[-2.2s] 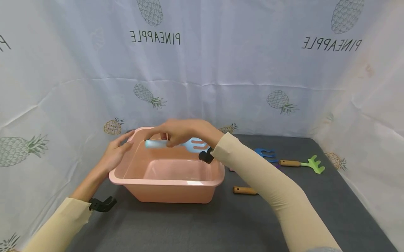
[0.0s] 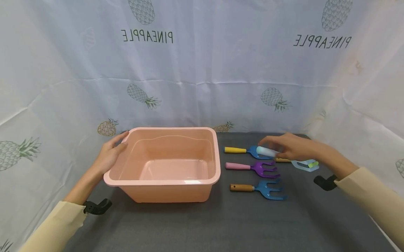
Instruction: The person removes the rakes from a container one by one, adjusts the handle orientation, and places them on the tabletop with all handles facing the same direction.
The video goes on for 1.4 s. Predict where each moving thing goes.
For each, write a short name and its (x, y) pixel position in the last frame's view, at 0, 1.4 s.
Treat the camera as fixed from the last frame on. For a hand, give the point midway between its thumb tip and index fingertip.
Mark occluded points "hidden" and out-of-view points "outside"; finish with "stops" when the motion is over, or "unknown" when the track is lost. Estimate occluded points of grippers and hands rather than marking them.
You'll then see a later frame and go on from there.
light blue toy rake: (288, 158) (308, 178)
right hand: (268, 154) (294, 177)

